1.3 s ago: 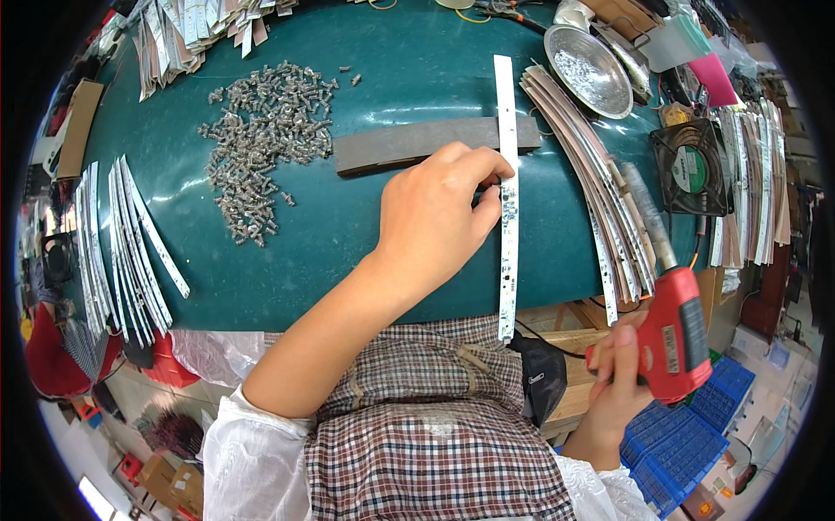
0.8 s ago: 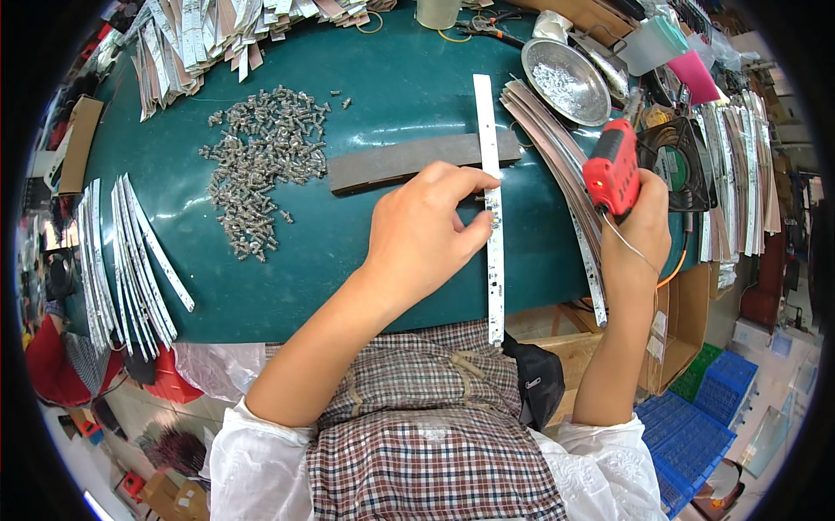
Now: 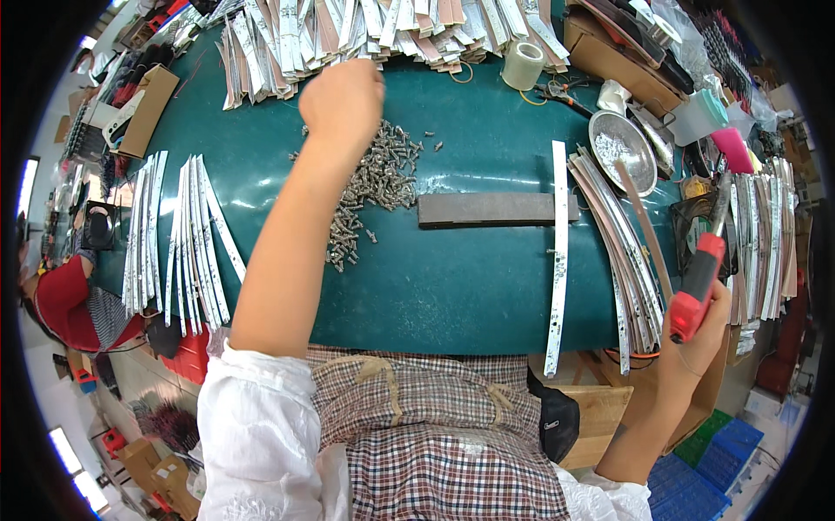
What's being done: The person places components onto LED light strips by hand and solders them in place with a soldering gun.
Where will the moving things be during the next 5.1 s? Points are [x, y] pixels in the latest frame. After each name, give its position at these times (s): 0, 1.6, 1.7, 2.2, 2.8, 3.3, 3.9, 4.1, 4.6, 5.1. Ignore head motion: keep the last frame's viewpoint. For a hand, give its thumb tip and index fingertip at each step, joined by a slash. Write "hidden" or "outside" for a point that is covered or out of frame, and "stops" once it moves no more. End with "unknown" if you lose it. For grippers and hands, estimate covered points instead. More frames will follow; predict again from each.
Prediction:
red soldering gun: [701, 274] [672, 253] [674, 254] [782, 400] [681, 321] [671, 318] [664, 327] [659, 322] [670, 356] [612, 373]
white LED strip: [647, 232] [611, 239] [612, 239] [773, 321] [595, 270] [592, 276] [573, 280] [570, 281] [530, 259] [535, 258]
small capacitor: hidden [555, 261] [555, 261] [566, 282] [579, 309] [574, 312] [566, 303] [563, 302] [542, 271] [523, 246]
left hand: [379, 88]/[374, 84] [543, 264]/[543, 253] [543, 266]/[544, 256] [566, 287]/[566, 275] [569, 300]/[573, 297] [569, 302]/[570, 300] [562, 302]/[554, 299] [559, 298]/[555, 292] [523, 245]/[516, 244] [517, 255]/[525, 237]
right hand: [679, 299]/[706, 272] [652, 286]/[677, 266] [653, 287]/[677, 267] [756, 328]/[778, 342] [589, 344]/[639, 306] [583, 345]/[629, 307] [571, 342]/[614, 313] [568, 339]/[610, 312] [601, 364]/[629, 335] [567, 389]/[578, 372]

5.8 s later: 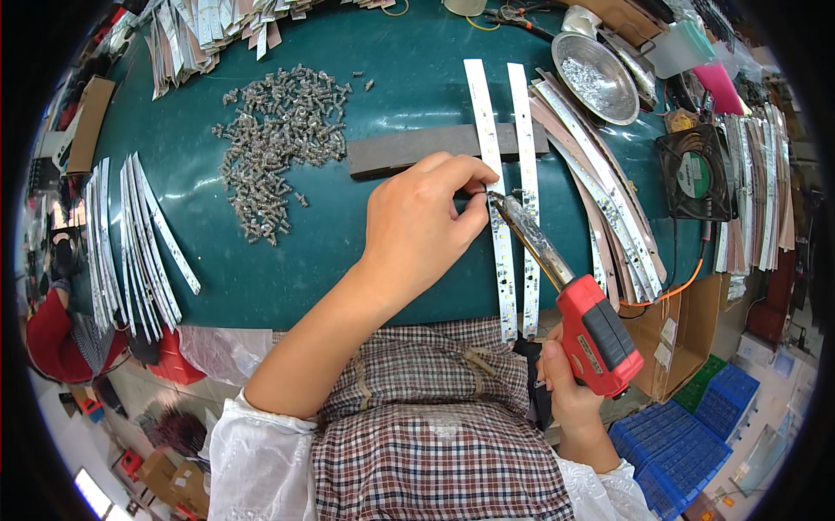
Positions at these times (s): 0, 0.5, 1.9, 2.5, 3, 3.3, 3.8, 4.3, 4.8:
red soldering gun: [591, 326] [589, 325] [728, 353] [637, 182] [779, 324] [769, 329] [728, 250] [673, 251] [659, 253]
white LED strip: hidden hidden hidden [581, 169] [766, 256] [746, 294] [665, 166] [545, 191] [526, 199]
right hand: [543, 346]/[551, 334] [542, 344]/[546, 338] [677, 329]/[684, 321] [636, 214]/[657, 183] [754, 273]/[761, 270] [758, 298]/[769, 290] [645, 256]/[689, 216] [548, 292]/[597, 245] [542, 297]/[584, 249]

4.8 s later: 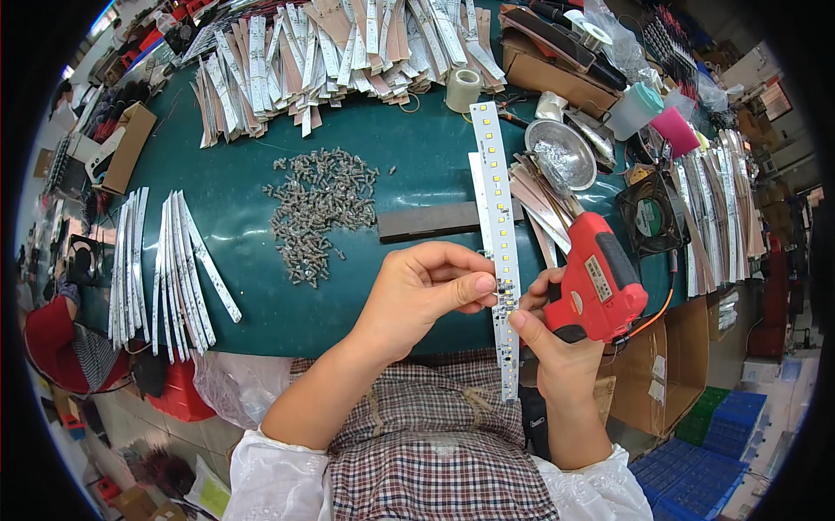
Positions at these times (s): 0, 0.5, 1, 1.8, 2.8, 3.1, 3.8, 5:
red soldering gun: [599, 271] [598, 277] [604, 287] [558, 353] [548, 350] [624, 348] [595, 229] hidden
white LED strip: [502, 247] [495, 256] [471, 257] [464, 257] [463, 258] [465, 257] [466, 256] [473, 260]
small capacitor: [497, 283] [494, 282] [465, 263] [451, 249] [450, 253] [451, 250] [455, 254] hidden
left hand: [488, 278]/[488, 268] [488, 277]/[487, 266] [468, 258]/[464, 253] [445, 258]/[450, 242] [448, 258]/[452, 242] [449, 256]/[454, 242] [466, 271]/[463, 239] [296, 164]/[291, 163]
right hand: [518, 312]/[545, 278] [514, 317]/[545, 281] [525, 323]/[550, 285] [519, 373]/[524, 363] [509, 372]/[516, 362] [571, 362]/[583, 344] [596, 258]/[614, 232] unknown

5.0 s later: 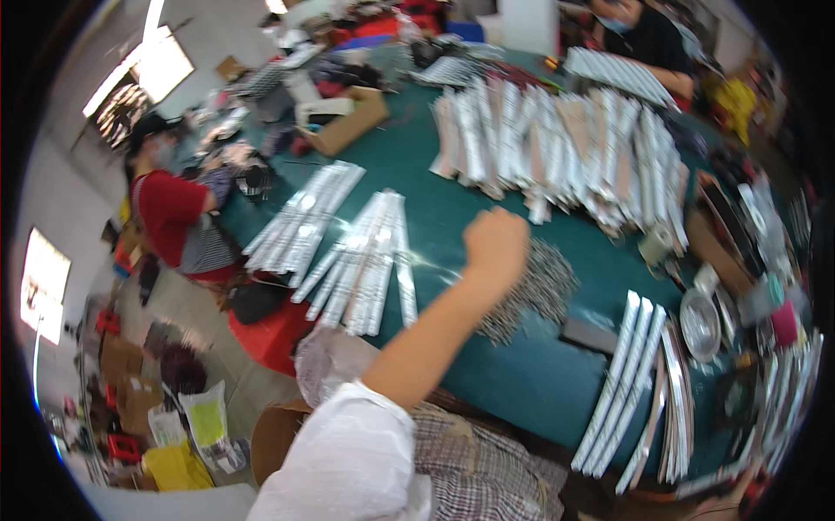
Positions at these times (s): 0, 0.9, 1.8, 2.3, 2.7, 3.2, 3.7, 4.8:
red soldering gun: hidden [745, 453] [726, 426] [723, 426] [723, 423] stops
white LED strip: hidden [718, 413] [683, 397] [680, 400] [679, 399] [673, 396] [671, 398] [675, 403]
left hand: [510, 239]/[505, 235] [574, 272]/[568, 270] [513, 260]/[507, 260] [508, 257]/[501, 257] [506, 255]/[501, 257] [532, 266]/[528, 266] [523, 321]/[519, 314] [518, 320]/[519, 312]

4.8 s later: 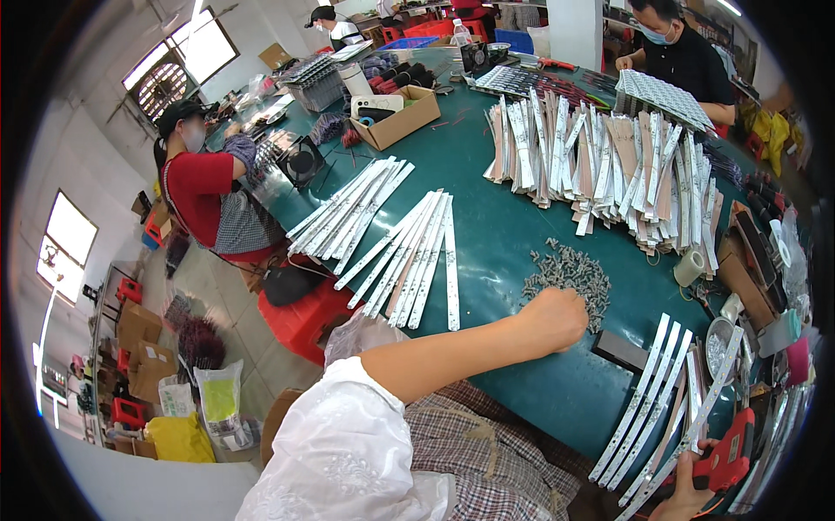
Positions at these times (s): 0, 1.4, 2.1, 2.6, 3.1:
red soldering gun: [731, 451] [708, 441] [700, 450] [686, 435] [706, 443]
white LED strip: [697, 427] [666, 404] [662, 415] [657, 408] [650, 396]
small capacitor: hidden [651, 426] [647, 427] [641, 422] [636, 405]
left hand: [563, 331]/[565, 323] [654, 415]/[649, 421] [650, 420]/[644, 424] [645, 415]/[642, 412] [640, 399]/[639, 396]
right hand: [689, 448]/[725, 431] [654, 447]/[679, 429] [646, 455]/[676, 435] [647, 446]/[676, 431] [663, 444]/[684, 435]

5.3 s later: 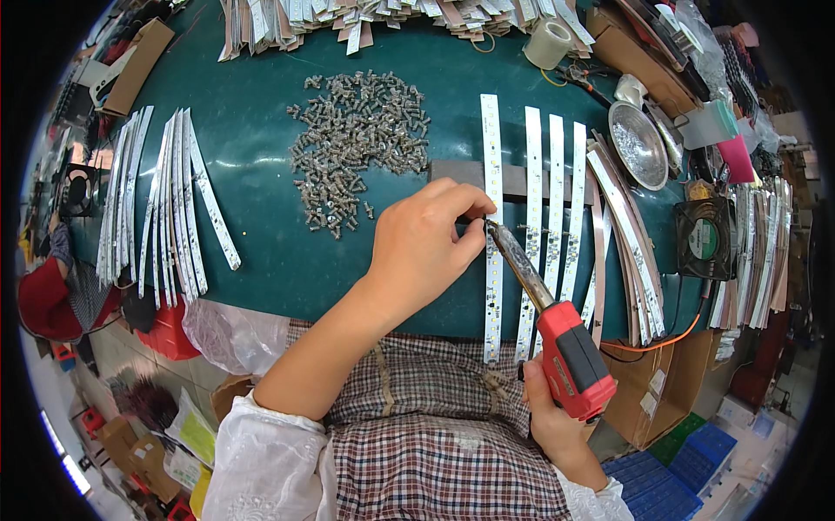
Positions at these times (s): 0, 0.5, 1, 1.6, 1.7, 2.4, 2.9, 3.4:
red soldering gun: [570, 352] [587, 365] [639, 380] [665, 303] [647, 289] [647, 268] [657, 278] [664, 284]
white LED strip: [494, 227] [492, 228] [471, 231] [500, 226] stops
left hand: [476, 223]/[484, 209] [474, 224]/[481, 209] [459, 227]/[467, 215] [478, 229]/[483, 205] [474, 224]/[480, 200] [324, 134]/[309, 95] [306, 113]/[275, 79] [209, 75]/[191, 59]
right hand: [522, 370]/[532, 357] [535, 373]/[541, 372] [589, 383]/[608, 363] [644, 313]/[678, 300] [638, 305]/[663, 288] [633, 284]/[662, 264] [637, 296]/[667, 281] [640, 295]/[672, 285]

